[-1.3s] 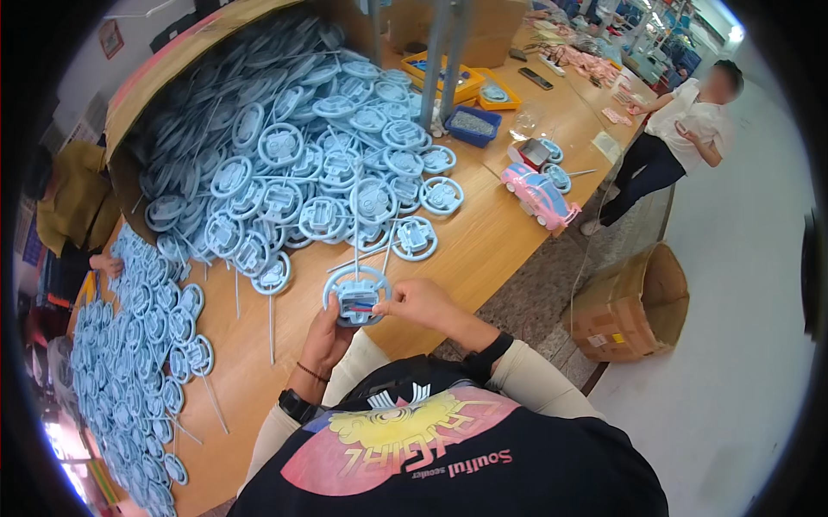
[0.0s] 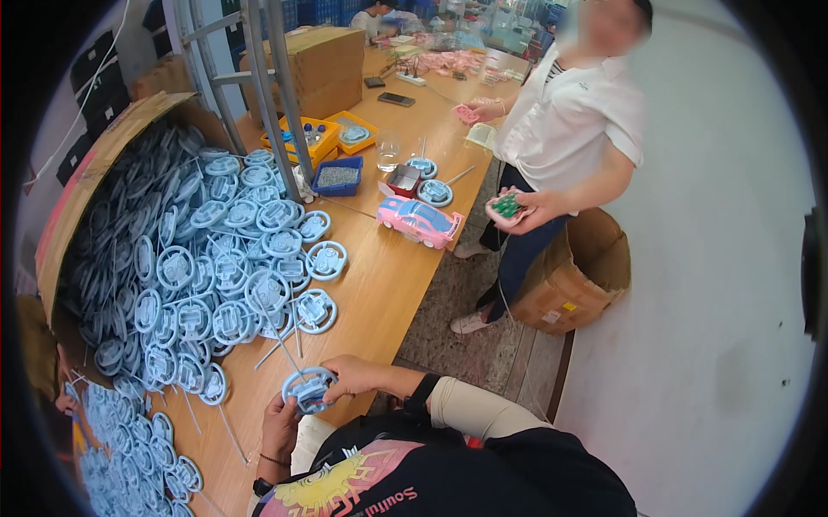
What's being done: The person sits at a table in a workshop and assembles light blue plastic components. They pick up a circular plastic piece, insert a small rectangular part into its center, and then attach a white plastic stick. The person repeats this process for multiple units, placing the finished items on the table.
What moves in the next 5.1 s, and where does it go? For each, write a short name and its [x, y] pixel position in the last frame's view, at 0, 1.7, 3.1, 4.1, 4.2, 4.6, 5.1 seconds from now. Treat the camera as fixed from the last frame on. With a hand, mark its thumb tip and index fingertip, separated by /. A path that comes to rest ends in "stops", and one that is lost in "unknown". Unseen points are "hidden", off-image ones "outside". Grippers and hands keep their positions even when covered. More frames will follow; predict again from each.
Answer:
red and blue test probes: [318, 393] [338, 397] [314, 369] [332, 385] [338, 382] [358, 347] [372, 325]
light blue toy steering wheel: [309, 390] [325, 390] [116, 456] hidden hidden hidden hidden
light blue toy steering wheel: [314, 311] [314, 311] [314, 311] [314, 311] [314, 311] [314, 311] [334, 329]
left hand: [291, 396]/[298, 389] [310, 387]/[320, 386] [191, 401]/[204, 392] [317, 383]/[328, 382] [321, 376]/[332, 373] [314, 325]/[323, 325] [343, 348]/[330, 313]
right hand: [327, 401]/[323, 388] [343, 398]/[342, 389] [324, 371]/[332, 379] [341, 389]/[347, 396] [348, 384]/[350, 390] [371, 355]/[373, 358] [384, 334]/[390, 336]

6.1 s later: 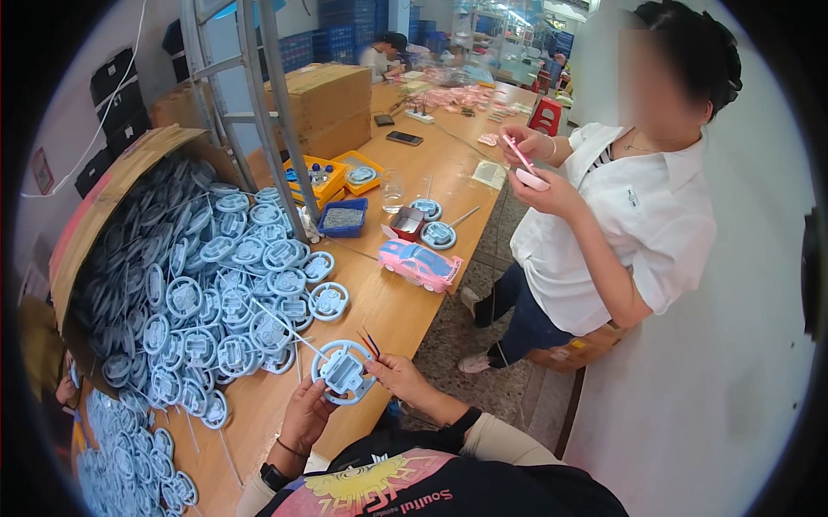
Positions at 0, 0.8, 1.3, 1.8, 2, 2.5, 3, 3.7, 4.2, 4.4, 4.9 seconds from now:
red and blue test probes: [371, 348] [343, 379] [341, 385] [340, 393] [331, 397] [342, 396] [346, 390] [328, 410] [334, 392] stops
light blue toy steering wheel: [343, 371] [325, 374] [330, 379] [329, 386] [322, 391] [161, 482] hidden hidden hidden hidden hidden
light blue toy steering wheel: hidden hidden hidden hidden hidden hidden [167, 382] [294, 421] [317, 386] [326, 381] [325, 382]
left hand: [320, 381]/[328, 368] [304, 374]/[306, 364] [309, 376]/[313, 368] [307, 379]/[330, 382] [298, 386]/[320, 385] [163, 486]/[156, 481] [162, 373]/[152, 381] [267, 425]/[281, 415] [299, 392]/[305, 385] [305, 388]/[312, 380] [306, 388]/[313, 379]
right hand: [367, 363]/[361, 369] [358, 379]/[368, 376] [354, 384]/[364, 380] [355, 390]/[364, 388] [346, 396]/[355, 393] [355, 394]/[362, 391] [358, 390]/[367, 387] [339, 407]/[350, 404] [348, 391]/[360, 388] stops

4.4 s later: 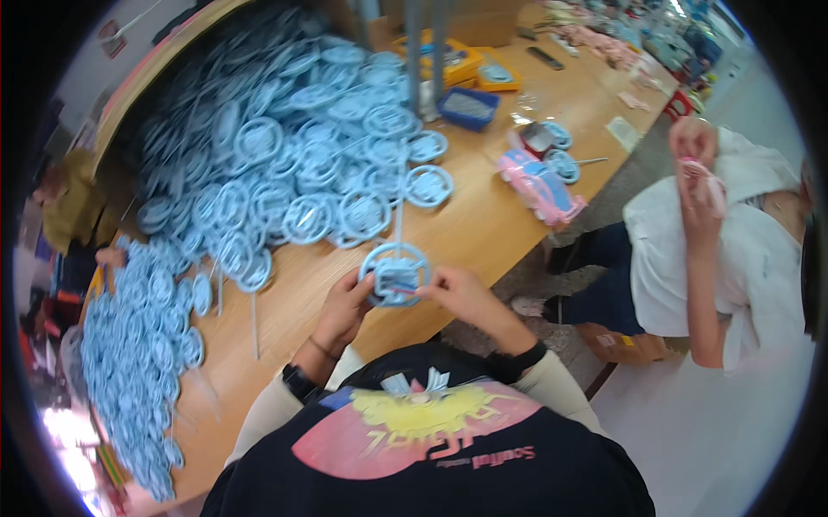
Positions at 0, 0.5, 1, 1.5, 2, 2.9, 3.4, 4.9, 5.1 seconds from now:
left hand: [369, 276]/[379, 269] [370, 277]/[380, 269] [368, 281]/[374, 270] [368, 292]/[375, 279] stops

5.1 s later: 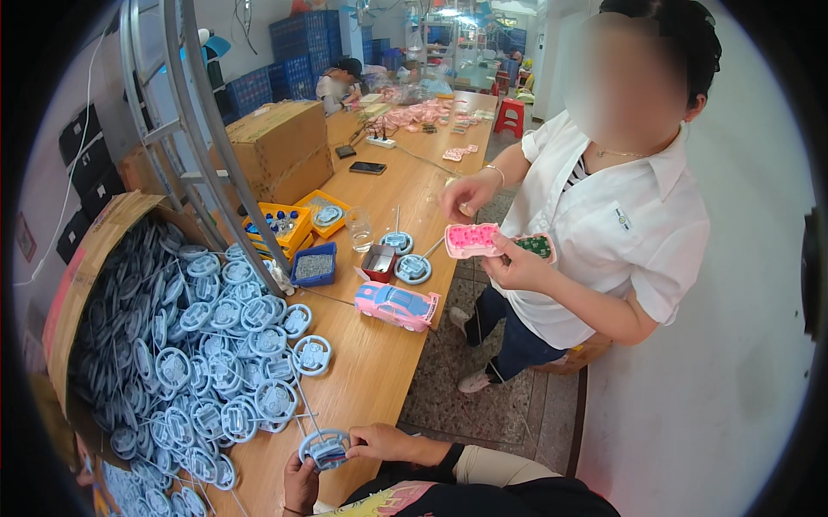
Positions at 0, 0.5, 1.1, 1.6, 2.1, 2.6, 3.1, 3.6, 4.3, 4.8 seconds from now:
red and blue test probes: [336, 456] [335, 455] [340, 447] [332, 450] [343, 453] [341, 451] [322, 475] [327, 469] [337, 470] [349, 487]
light blue toy steering wheel: [325, 450] [325, 449] [331, 438] [323, 443] outside hidden hidden hidden hidden hidden
light blue toy steering wheel: hidden hidden [191, 499] [191, 499] [191, 499] [192, 497] [272, 496] [313, 467] [322, 466] outside
left hand: [309, 460]/[310, 446] [309, 459]/[311, 446] [311, 446]/[319, 439] [299, 447]/[320, 438] outside [213, 501]/[192, 492] [262, 499]/[270, 494] [301, 473]/[303, 461] [300, 468]/[319, 455] outside
right hand: [350, 455]/[358, 447] [350, 456]/[360, 446] [352, 447]/[364, 441] [343, 448]/[356, 444] [353, 450]/[363, 446] [349, 448]/[358, 443] [330, 471]/[341, 466] [338, 466]/[348, 459] [349, 467]/[360, 462] [359, 484]/[370, 479]

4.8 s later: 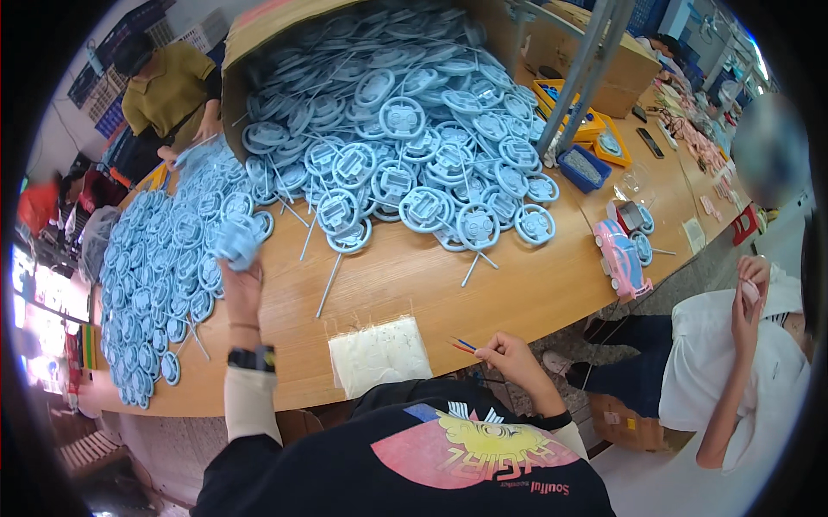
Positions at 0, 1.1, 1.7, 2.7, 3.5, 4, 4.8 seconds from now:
red and blue test probes: [464, 346] [430, 338] [434, 338] [424, 342] [427, 346] [432, 349] [428, 343]
light blue toy steering wheel: [338, 211] [416, 336] [417, 321] [413, 331] [176, 232] hidden hidden
light blue toy steering wheel: [348, 233] [348, 233] [348, 233] [348, 233] [348, 233] [360, 242] [423, 330]
left hand: [221, 258]/[235, 242] [422, 355]/[414, 302] [403, 307]/[414, 306] [399, 308]/[425, 320] [276, 221]/[282, 205] [349, 252]/[348, 245] [403, 316]/[418, 312]
right hand: [477, 352]/[488, 356] [439, 343]/[445, 348] [444, 346]/[454, 355] [437, 350]/[449, 355] [439, 355]/[450, 358] [444, 358]/[454, 361] [440, 351]/[450, 356]

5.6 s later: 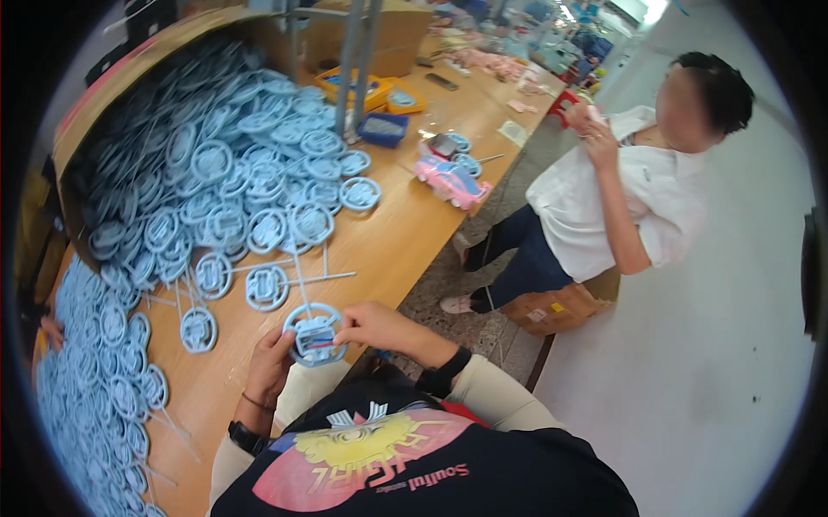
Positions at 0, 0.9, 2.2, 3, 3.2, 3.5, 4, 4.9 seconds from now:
red and blue test probes: [325, 343] [326, 347] [314, 352] [335, 343] [327, 343] [321, 350] [330, 340] [346, 313]
light blue toy steering wheel: [198, 330] [198, 330] [198, 330] [207, 325] [217, 338] [265, 363] [314, 333] [341, 303]
left hand: [292, 331]/[302, 323] [290, 332]/[316, 331] [287, 336]/[296, 333] [208, 325]/[191, 319] [210, 336]/[207, 344] [247, 364]/[252, 364] [294, 326]/[301, 315] [312, 298]/[332, 298]
right hand: [337, 341]/[352, 336] [340, 348]/[355, 344] [330, 349]/[344, 345] [345, 344]/[354, 343] [341, 345]/[353, 343] [335, 352]/[348, 352] [344, 341]/[356, 340] [361, 312]/[375, 309]

